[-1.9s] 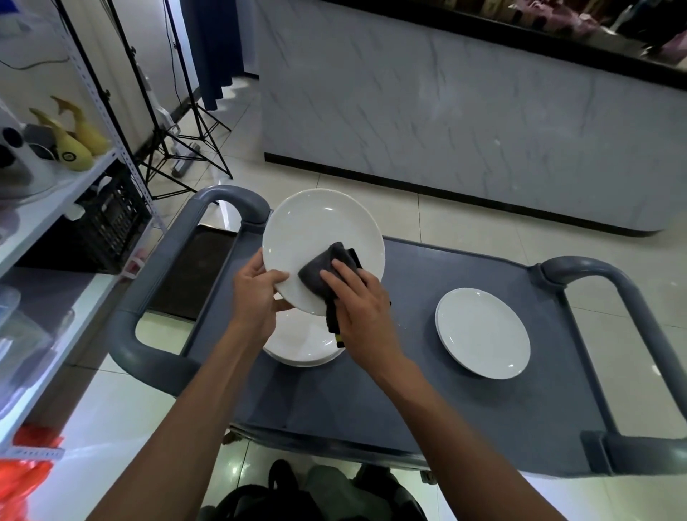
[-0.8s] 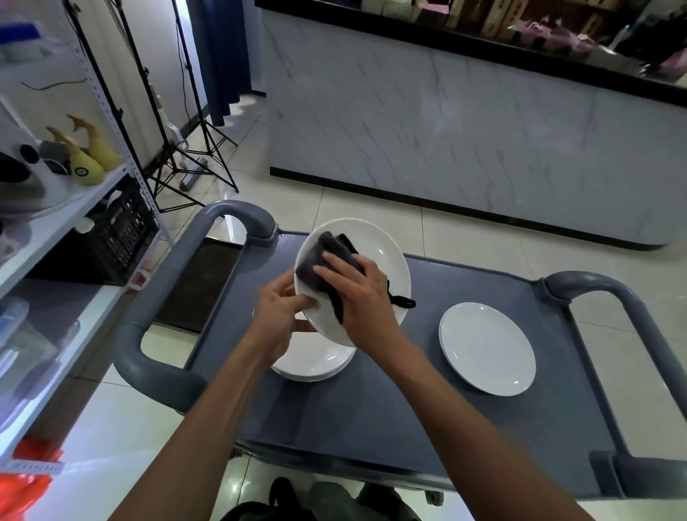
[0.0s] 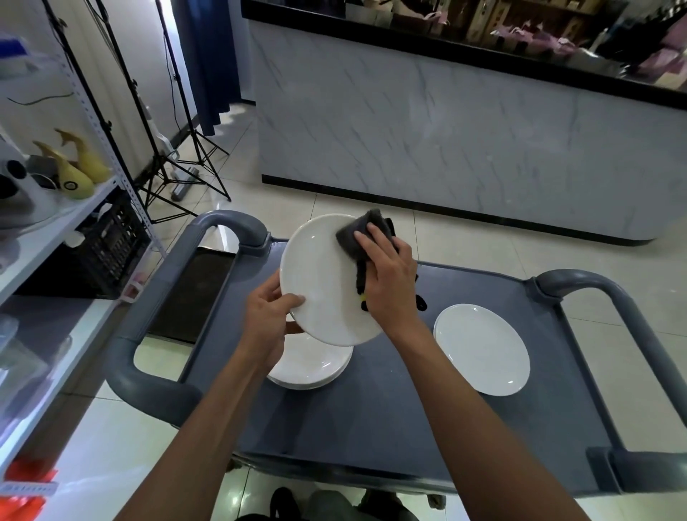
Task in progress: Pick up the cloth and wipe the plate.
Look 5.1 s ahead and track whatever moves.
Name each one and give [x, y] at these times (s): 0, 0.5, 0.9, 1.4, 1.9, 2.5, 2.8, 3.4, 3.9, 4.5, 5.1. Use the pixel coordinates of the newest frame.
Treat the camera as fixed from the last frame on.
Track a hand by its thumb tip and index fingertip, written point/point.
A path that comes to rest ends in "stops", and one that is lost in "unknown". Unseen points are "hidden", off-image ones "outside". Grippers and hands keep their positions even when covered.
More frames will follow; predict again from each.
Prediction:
dark gray cloth with yellow trim: [366, 244] [331, 291] [352, 283] [385, 250] [367, 242] [375, 267] [380, 265] [367, 287] [380, 289] [346, 288] [335, 254]
round white plate: [336, 279] [331, 271] [333, 271] [342, 284] [335, 296] [330, 295] [330, 282] [320, 281] [324, 256] [333, 262] [343, 306]
left hand: [303, 298]/[304, 265] [296, 283]/[300, 265] [296, 284]/[297, 262] [307, 298]/[311, 271] [298, 303]/[303, 273] [295, 297]/[303, 271] [296, 294]/[303, 271] [293, 277]/[310, 286] [291, 269]/[297, 254] [312, 285]/[315, 264] [328, 313]/[333, 293]
right hand: [371, 259]/[361, 232] [340, 317]/[324, 291] [359, 309]/[349, 279] [390, 264]/[391, 231] [369, 253]/[372, 218] [366, 270]/[375, 236] [384, 268]/[386, 238] [376, 284]/[377, 259] [390, 304]/[382, 269] [348, 303]/[344, 269] [339, 267]/[333, 239]

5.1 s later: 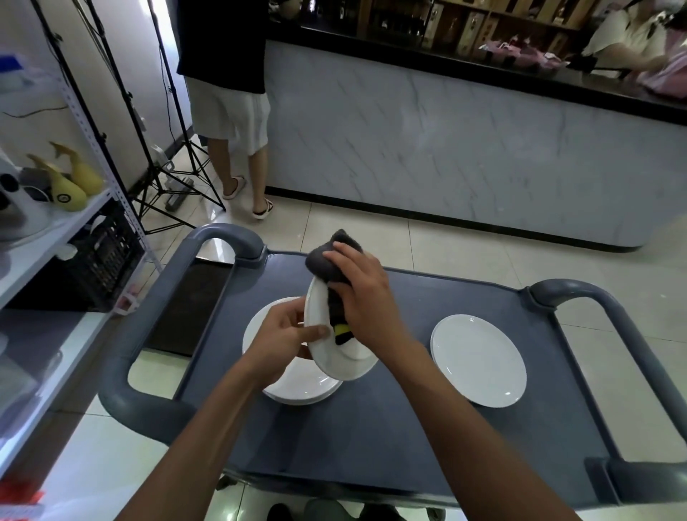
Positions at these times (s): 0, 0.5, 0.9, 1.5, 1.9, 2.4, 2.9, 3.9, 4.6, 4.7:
dark gray cloth with yellow trim: [333, 270] [368, 267] [365, 279] [322, 304] [375, 285] [443, 287] [526, 310] [572, 365] [553, 387] [551, 389]
round white plate: [341, 321] [333, 302] [316, 282] [305, 273] [322, 277] [390, 296] [472, 313] [492, 346] [479, 360] [478, 361]
left hand: [327, 329]/[331, 307] [303, 321]/[309, 300] [289, 305]/[295, 286] [273, 293]/[277, 273] [288, 297]/[295, 276] [371, 306]/[372, 284] [459, 323]/[474, 318] [480, 397]/[503, 376] [480, 407]/[486, 393] [478, 409]/[485, 395]
right hand: [337, 283]/[330, 254] [368, 262]/[369, 238] [363, 280]/[369, 253] [330, 317]/[320, 294] [374, 292]/[379, 263] [450, 289]/[448, 264] [531, 316]/[532, 288] [576, 369]/[578, 345] [557, 393]/[555, 368] [555, 397]/[552, 370]

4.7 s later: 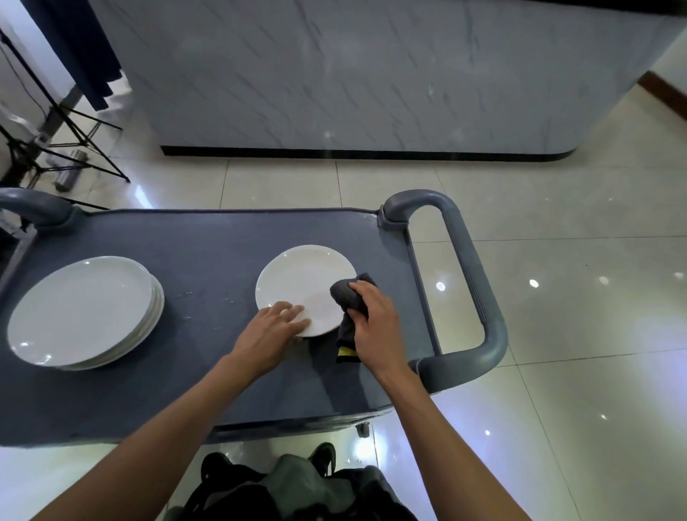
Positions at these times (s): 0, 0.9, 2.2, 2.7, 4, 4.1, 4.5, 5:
dark gray cloth with yellow trim: [350, 303] [294, 286] [46, 309] [43, 306] [89, 231] [116, 216] [203, 209] [221, 251]
round white plate: [81, 310] [81, 310] [100, 309] [95, 308] [151, 281] [157, 277] [179, 252] [223, 230]
left hand: [295, 335]/[307, 321] [250, 318]/[250, 316] [36, 331]/[15, 337] [30, 330]/[20, 328] [86, 306]/[91, 274] [96, 301]/[98, 268] [131, 281]/[127, 250] [182, 261]/[181, 232]
right hand: [353, 310]/[352, 284] [300, 294]/[295, 268] [51, 319]/[43, 297] [57, 322]/[46, 292] [111, 249]/[90, 222] [134, 231]/[117, 207] [218, 226]/[203, 203] [234, 268]/[218, 242]

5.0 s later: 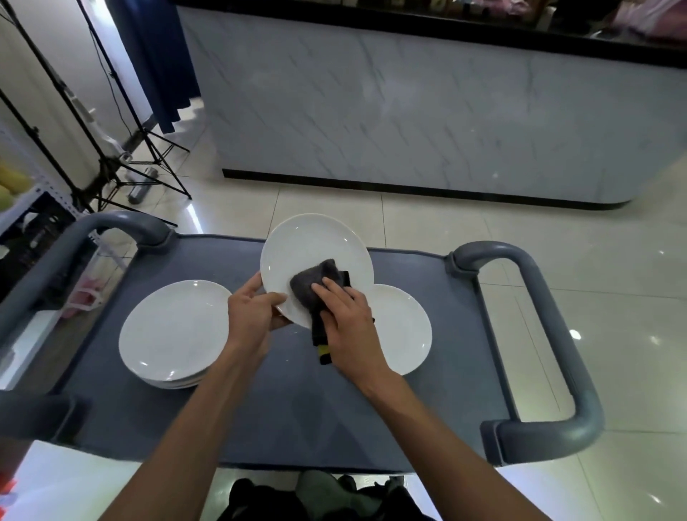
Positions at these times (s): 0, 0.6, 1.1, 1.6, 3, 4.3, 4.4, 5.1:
dark gray cloth with yellow trim: [319, 293] [375, 277] [333, 272] [337, 310] [349, 317] [378, 271] [378, 274] [395, 281]
round white plate: [317, 271] [335, 289] [355, 303] [357, 308] [330, 287] [336, 309] [336, 309] [343, 297]
left hand: [282, 299]/[284, 271] [302, 316]/[303, 285] [319, 329]/[322, 293] [324, 334]/[331, 302] [297, 321]/[293, 290] [295, 324]/[307, 287] [294, 321]/[308, 285] [263, 315]/[278, 322]
right hand: [329, 311]/[317, 284] [390, 297]/[377, 273] [348, 296]/[330, 271] [351, 335]/[334, 309] [368, 353]/[346, 319] [373, 278]/[375, 232] [374, 280]/[376, 240] [400, 282]/[400, 254]

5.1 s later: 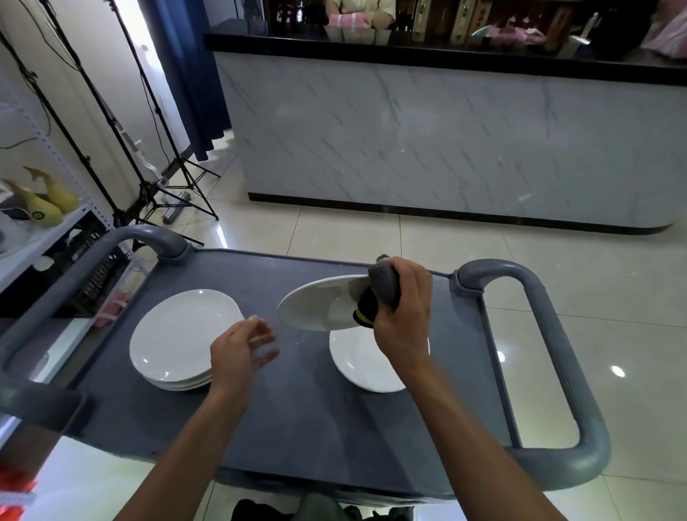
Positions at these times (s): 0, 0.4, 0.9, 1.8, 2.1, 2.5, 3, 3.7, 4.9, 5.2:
dark gray cloth with yellow trim: [379, 289] [367, 304] [367, 325] [325, 315] [321, 303] [339, 272] [367, 272] [308, 280] [341, 261] [316, 280]
round white plate: [328, 303] [320, 309] [314, 310] [325, 316] [328, 323] [332, 325] [316, 299] [292, 256] [331, 310] [331, 309]
left hand: [256, 319]/[269, 327] [282, 300]/[303, 322] [278, 317]/[287, 311] [300, 333]/[305, 313] [306, 338]/[314, 318] [308, 341]/[315, 321] [279, 318]/[283, 298] [259, 280]/[263, 263] [305, 316]/[311, 298] [304, 315]/[309, 300]
right hand: [384, 291]/[383, 263] [379, 307]/[376, 277] [379, 328]/[369, 304] [335, 332]/[325, 302] [332, 318]/[317, 290] [342, 280]/[340, 251] [369, 264]/[370, 244] [308, 297]/[305, 265] [345, 272]/[337, 243] [325, 299]/[309, 269]

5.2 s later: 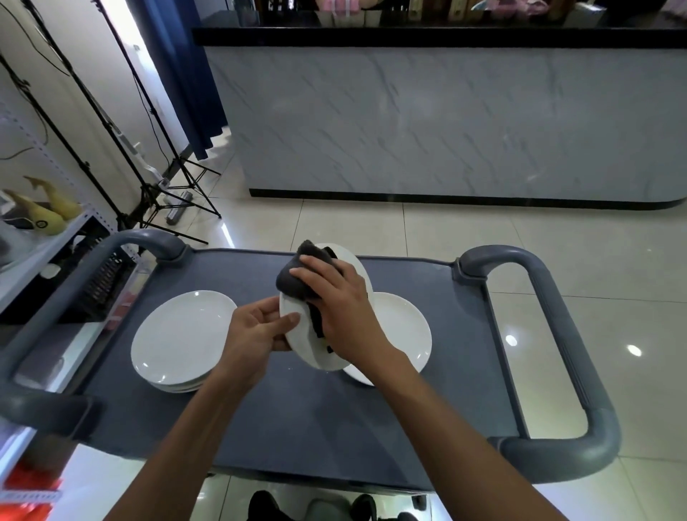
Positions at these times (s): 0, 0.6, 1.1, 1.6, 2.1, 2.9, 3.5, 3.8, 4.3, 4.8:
dark gray cloth with yellow trim: [307, 278] [379, 282] [426, 305] [449, 335] [431, 349] [414, 351] [294, 321] [209, 319] [160, 326] [159, 327]
round white plate: [326, 306] [330, 308] [375, 289] [381, 317] [377, 333] [377, 333] [388, 335] stops
left hand: [297, 314]/[302, 298] [297, 313]/[303, 299] [347, 300]/[356, 301] [366, 350]/[385, 345] [375, 382]/[385, 371] [377, 381]/[378, 372] [242, 337]/[245, 329] [152, 342]/[151, 332] [143, 342]/[139, 341] [141, 340]/[136, 342]
right hand: [318, 297]/[299, 267] [387, 284]/[381, 257] [433, 312]/[433, 282] [457, 337]/[457, 311] [435, 352]/[434, 328] [418, 358]/[417, 331] [298, 324]/[291, 299] [214, 326]/[205, 304] [160, 332]/[151, 316] [164, 347]/[165, 317]

